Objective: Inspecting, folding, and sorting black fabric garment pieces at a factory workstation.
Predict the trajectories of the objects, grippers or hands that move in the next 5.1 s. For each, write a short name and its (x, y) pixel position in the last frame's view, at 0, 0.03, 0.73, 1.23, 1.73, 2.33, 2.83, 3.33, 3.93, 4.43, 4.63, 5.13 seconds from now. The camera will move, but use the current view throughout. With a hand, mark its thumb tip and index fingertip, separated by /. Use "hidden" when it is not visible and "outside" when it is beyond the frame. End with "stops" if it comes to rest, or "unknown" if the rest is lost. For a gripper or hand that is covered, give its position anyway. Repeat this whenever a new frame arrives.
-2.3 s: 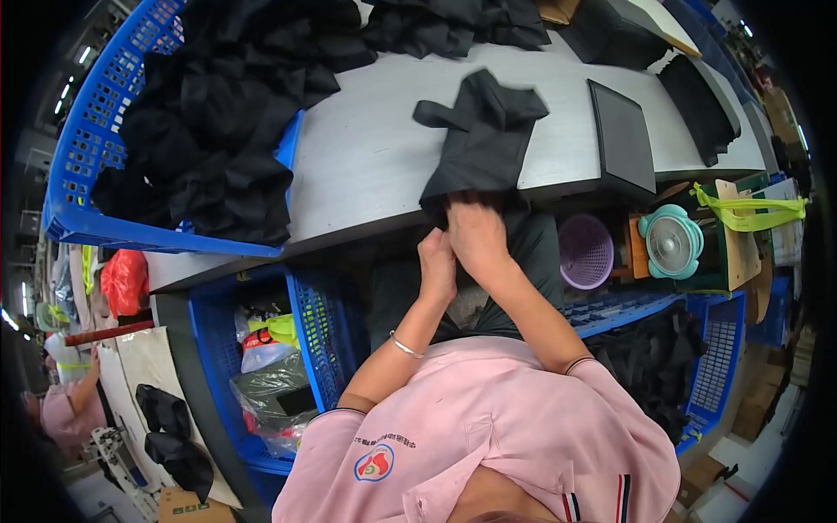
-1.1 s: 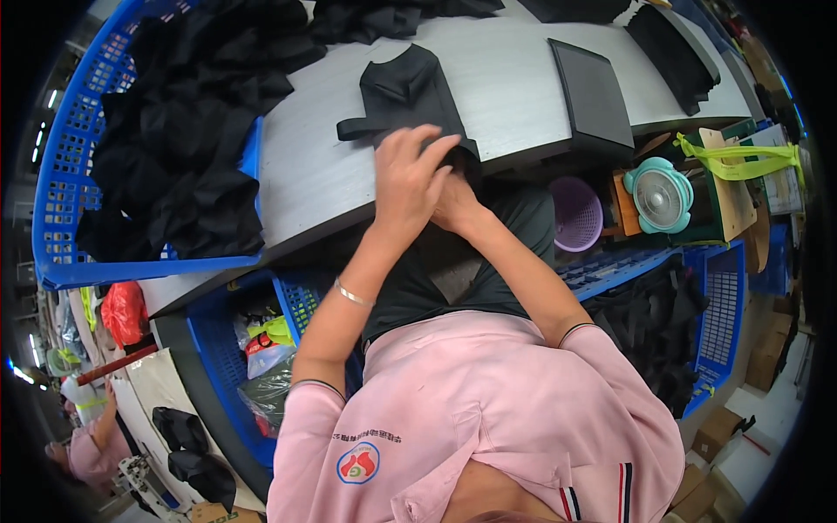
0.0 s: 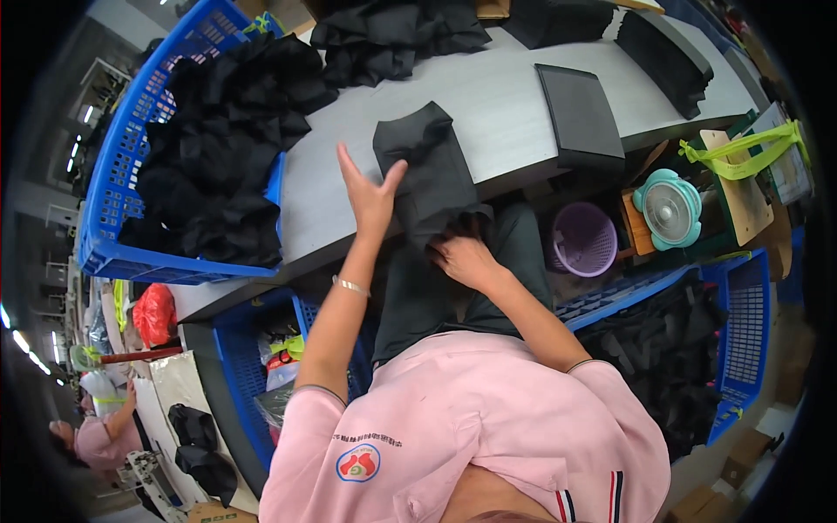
black fabric bag with straps: (429, 177) (431, 175) (433, 244) (511, 246) (627, 361) (634, 376) (589, 379) (638, 360) (609, 346) (629, 340) stops
left hand: (399, 162)/(351, 143) (405, 169)/(354, 153) (402, 236)/(407, 221) (486, 204)/(489, 195) (562, 268)/(563, 265) (573, 366)/(577, 348) (578, 353)/(586, 350) (617, 322)/(620, 322) (549, 281)/(552, 271) (592, 324)/(602, 297) (597, 323)/(616, 297) (592, 317)/(609, 299)
right hand: (428, 257)/(426, 243) (432, 258)/(431, 245) (482, 240)/(470, 240) (551, 241)/(541, 245) (641, 368)/(662, 382) (641, 390)/(643, 382) (578, 388)/(584, 388) (626, 383)/(640, 382) (598, 347)/(608, 353) (623, 367)/(628, 367) (653, 300)/(673, 288) (642, 312)/(655, 318)

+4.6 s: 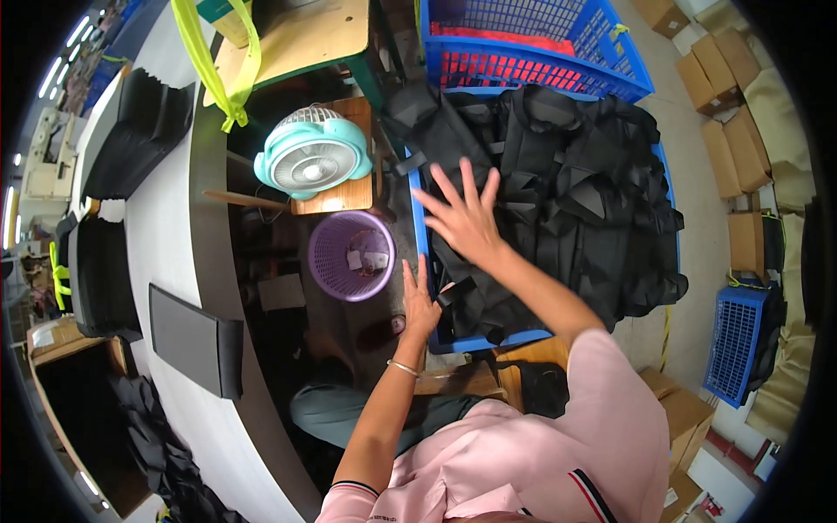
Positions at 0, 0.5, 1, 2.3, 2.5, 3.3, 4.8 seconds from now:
left hand: (447, 289)/(421, 257) (439, 291)/(423, 263) (430, 294)/(417, 263) (431, 298)/(418, 266) (418, 301)/(405, 270) (335, 395)/(327, 378) (303, 483)/(294, 480)
right hand: (432, 222)/(418, 193) (461, 179)/(475, 156) (471, 163)/(484, 141) (605, 160)/(617, 153) (513, 222)/(536, 180) (585, 272)/(627, 246) (486, 308)/(471, 266)

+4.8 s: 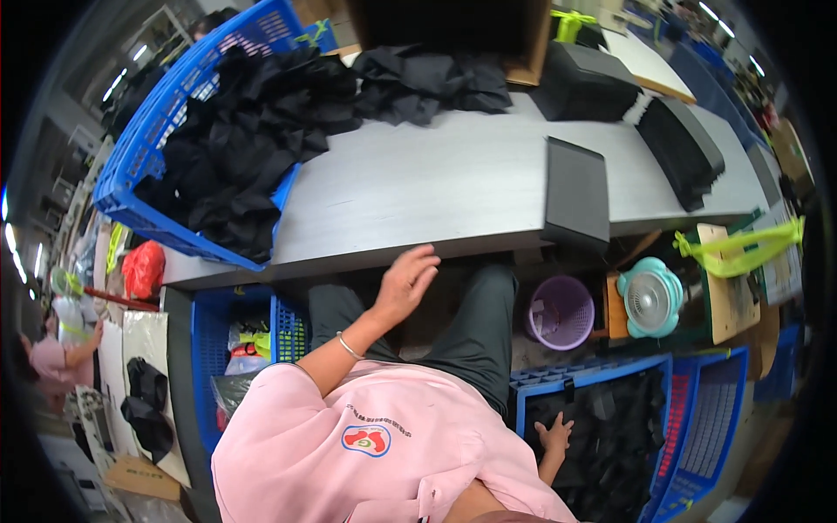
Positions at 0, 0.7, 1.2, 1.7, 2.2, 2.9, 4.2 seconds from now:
black fabric bag with straps: hidden (251, 204) (369, 209) (368, 222) (398, 263) (448, 270) (344, 198)
left hand: (433, 272)/(434, 262) (251, 210)/(239, 194) (344, 226)/(343, 218) (366, 229)/(376, 210) (428, 297)/(433, 286) (446, 354)/(451, 347) (320, 165)/(329, 164)
right hand: (532, 427)/(560, 412) (429, 321)/(424, 295) (399, 232)/(403, 207) (380, 267)/(373, 247) (415, 269)/(410, 262) (448, 200)/(447, 193) (421, 270)/(436, 242)

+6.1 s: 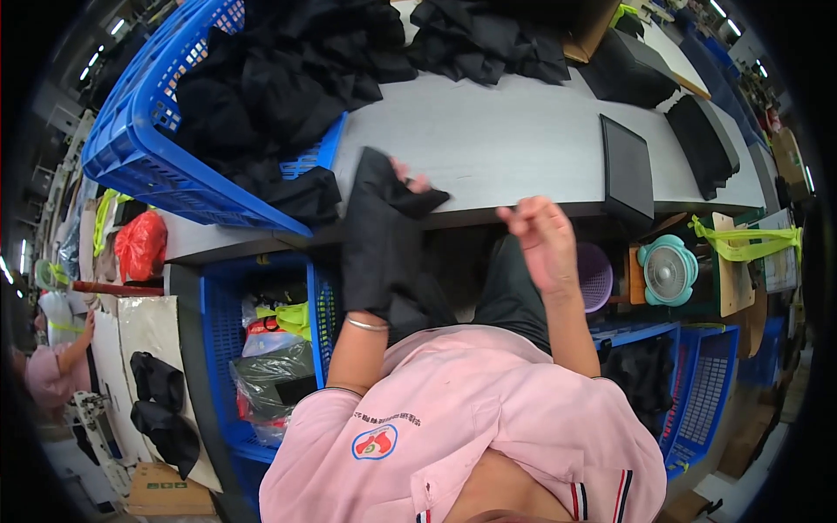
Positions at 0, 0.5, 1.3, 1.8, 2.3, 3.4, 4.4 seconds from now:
black fabric bag with straps: (386, 242) (413, 243) (437, 237) (443, 175) (470, 140) (455, 132) (468, 134)
dark gray foam sheet: (628, 166) (628, 166) (628, 166) (628, 166) (628, 166) (628, 166) (639, 139)
left hand: (385, 179)/(393, 164) (444, 224)/(446, 184) (462, 219)/(468, 185) (417, 193)/(428, 186) (431, 154)/(418, 137) (445, 182)/(441, 159) (465, 208)/(463, 187)
right hand: (531, 209)/(521, 214) (477, 250)/(475, 248) (490, 213)/(492, 185) (529, 138)/(527, 148) (507, 154)/(499, 147) (487, 183)/(494, 183) (630, 169)/(633, 170)

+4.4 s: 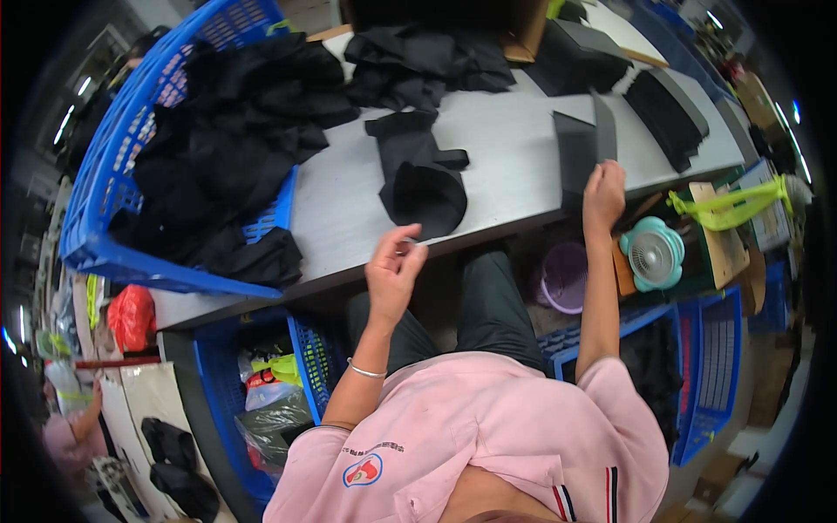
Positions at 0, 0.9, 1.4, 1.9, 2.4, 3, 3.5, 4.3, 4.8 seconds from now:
black fabric bag with straps: (418, 173) (418, 173) (418, 173) (436, 164) (463, 176) (467, 196) (460, 203) (469, 187) (455, 190)
dark gray foam sheet: (603, 137) (374, 264) (459, 274) (457, 228) (464, 262) (476, 275) (474, 276) hidden hidden
left hand: (425, 250)/(421, 229) (397, 268)/(408, 250) (414, 240)/(398, 218) (435, 227)/(454, 194) (445, 280)/(420, 229) (450, 274)/(459, 234) (457, 280)/(458, 235) (416, 263)/(416, 229) (432, 265)/(440, 255)
right hand: (598, 171)/(602, 171) (448, 301)/(453, 299) (488, 306)/(489, 279) (460, 241)/(461, 217) (479, 205)/(469, 195) (491, 224)/(476, 213) (488, 230)/(466, 225) (463, 231)/(461, 211) (451, 256)/(449, 244)

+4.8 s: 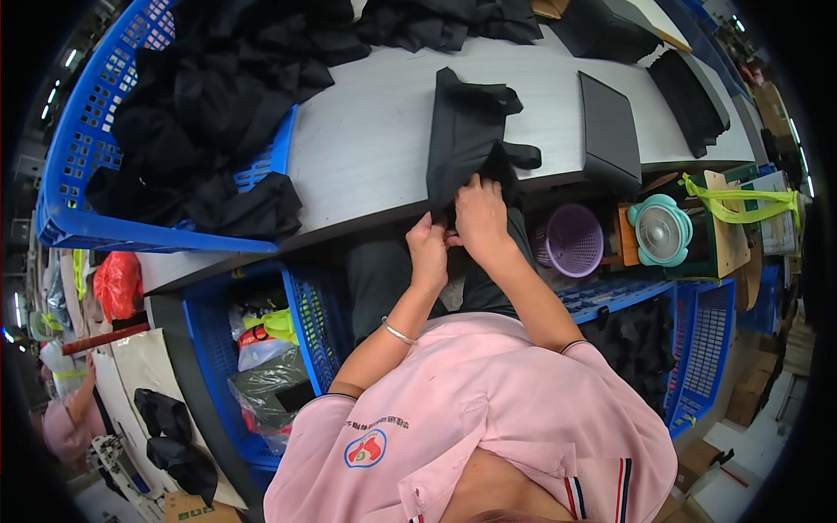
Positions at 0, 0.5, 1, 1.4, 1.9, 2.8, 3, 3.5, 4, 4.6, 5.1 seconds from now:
black fabric bag with straps: (471, 137) (457, 141) (436, 155) (448, 149) (462, 202) (437, 200) (439, 211) (428, 202) (442, 199) (454, 207) (449, 214)
left hand: (442, 216)/(451, 207) (449, 217)/(461, 222) (414, 187)/(415, 173) (404, 219)/(401, 201) (430, 207)/(440, 194) (414, 230)/(422, 221) (420, 243)/(428, 225) (413, 220)/(416, 212) (416, 221)/(430, 219) (431, 208)/(444, 209) (428, 196)/(433, 187)
right hand: (462, 208)/(460, 195) (439, 203)/(433, 182) (438, 230)/(430, 209) (451, 235)/(449, 221) (533, 209)/(543, 188) (474, 169)/(468, 165) (469, 173)/(464, 166) (466, 219)/(467, 224) (466, 209)/(492, 185) (498, 190)/(487, 179) (488, 204)/(485, 194)

